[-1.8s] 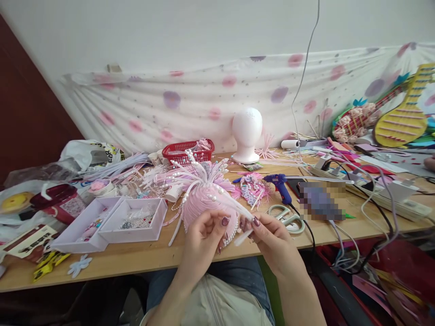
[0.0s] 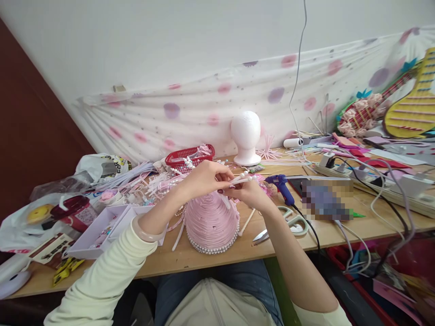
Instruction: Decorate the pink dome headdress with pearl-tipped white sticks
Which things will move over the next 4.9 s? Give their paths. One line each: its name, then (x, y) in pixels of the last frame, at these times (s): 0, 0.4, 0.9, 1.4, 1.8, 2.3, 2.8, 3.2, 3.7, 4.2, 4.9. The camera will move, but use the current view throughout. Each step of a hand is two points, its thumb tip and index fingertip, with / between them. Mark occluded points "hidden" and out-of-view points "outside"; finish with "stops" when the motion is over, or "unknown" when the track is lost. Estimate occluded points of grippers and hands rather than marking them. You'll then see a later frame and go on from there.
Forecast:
bunch of pearl-tipped white sticks: (234, 182) (235, 182) (247, 187) (238, 201) (231, 205) (234, 208) (233, 219) (235, 217) (239, 229) (239, 229) (243, 236)
left hand: (230, 184)/(234, 183) (230, 185)/(235, 185) (248, 198)/(249, 193) (247, 207)/(242, 207) (237, 213)/(233, 211) (246, 231)/(240, 229) (244, 235)/(235, 234) (243, 233)/(245, 248) (243, 251)/(242, 266) (240, 246)/(236, 262) (242, 253)/(240, 270)
right hand: (223, 193)/(224, 193) (226, 196)/(228, 197) (248, 186)/(248, 192) (237, 201)/(236, 209) (228, 205)/(234, 217) (232, 199)/(234, 206) (224, 218)/(228, 224) (224, 214)/(246, 225) (236, 228)/(241, 224) (233, 226)/(241, 231) (231, 224)/(234, 241)

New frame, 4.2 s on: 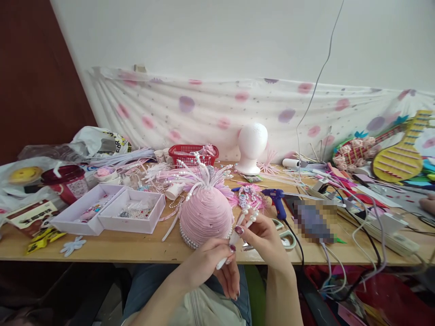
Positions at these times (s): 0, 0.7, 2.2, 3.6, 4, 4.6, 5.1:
bunch of pearl-tipped white sticks: (239, 231) (242, 238) (249, 245) (233, 219) (241, 186) (223, 179) (222, 176)
left hand: (239, 247)/(231, 261) (238, 254)/(233, 270) (226, 234)/(227, 250) (217, 226)/(214, 240) (211, 224)/(212, 231) (217, 211)/(218, 194) (219, 211)/(218, 196)
right hand: (236, 227)/(241, 233) (234, 224)/(232, 241) (232, 219)/(234, 241) (224, 215)/(219, 218) (228, 188)/(224, 193) (219, 186)/(215, 189) (219, 186)/(216, 189)

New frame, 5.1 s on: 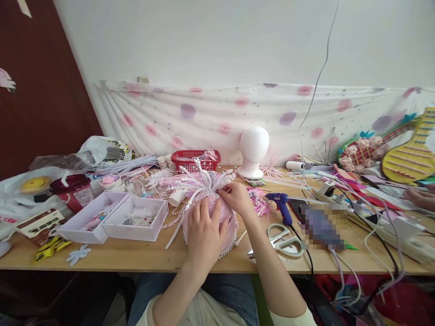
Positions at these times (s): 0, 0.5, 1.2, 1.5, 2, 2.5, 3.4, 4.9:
bunch of pearl-tipped white sticks: (224, 182) (224, 183) (223, 183) (227, 184) (232, 188) (239, 189) (236, 244) (210, 241)
left hand: (222, 218)/(220, 202) (224, 223)/(225, 204) (228, 221)/(226, 204) (227, 223)/(225, 206) (226, 223)/(225, 206) (226, 221)/(226, 208) (215, 225)/(223, 221) (212, 238)/(224, 233)
right hand: (221, 192)/(219, 195) (220, 191)/(218, 195) (221, 191)/(217, 192) (223, 190)/(217, 192) (224, 191)/(220, 192) (229, 189)/(230, 189) (226, 237)/(221, 236) (224, 236)/(214, 232)

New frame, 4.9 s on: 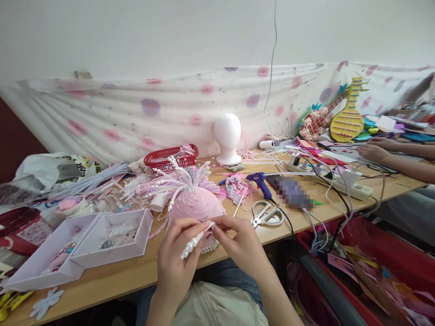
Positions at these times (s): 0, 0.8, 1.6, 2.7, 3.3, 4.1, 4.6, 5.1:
bunch of pearl-tipped white sticks: (198, 237) (180, 242) (169, 235) (168, 235) (169, 236) (171, 235) stops
blue hot glue gun: (260, 182) (260, 178) (254, 224) (244, 254) (242, 255) (237, 264) (245, 254) (241, 249)
left hand: (200, 233)/(210, 225) (193, 228)/(195, 227) (181, 225)/(179, 224) (179, 227)/(179, 227) (182, 226)/(179, 227) stops
right hand: (212, 227)/(202, 227) (253, 179)/(259, 184) (244, 232)/(239, 238) (235, 268)/(234, 243) (231, 272)/(230, 251) (227, 280)/(234, 280) (237, 268)/(237, 242) (229, 259)/(239, 264)

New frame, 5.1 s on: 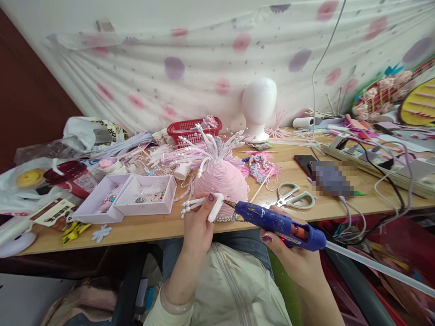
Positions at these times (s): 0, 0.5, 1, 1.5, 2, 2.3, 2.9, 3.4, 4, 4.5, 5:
bunch of pearl-tipped white sticks: (202, 202) (198, 202) (196, 202) (203, 194) (245, 200) (258, 206) (264, 138) (236, 143) (233, 146) stops
blue hot glue gun: (279, 225) (313, 173) (295, 158) (297, 161) stops
left hand: (213, 194)/(207, 196) (212, 196)/(206, 197) (210, 194)/(203, 194) (222, 183)/(220, 182) (243, 182)/(257, 184) (253, 190)/(263, 193) (227, 190)/(237, 191) (227, 183)/(232, 172) (229, 187)/(231, 181) (229, 188)/(231, 183) (227, 182)/(228, 174)
right hand: (259, 231)/(267, 238) (300, 174)/(291, 181) (286, 156)/(289, 166) (312, 199)/(304, 191) (261, 202)/(245, 203) (271, 207)/(256, 208) (255, 141)/(258, 151) (236, 143)/(236, 147) (234, 148)/(234, 150) (234, 148)/(232, 149) (233, 149)/(230, 149)

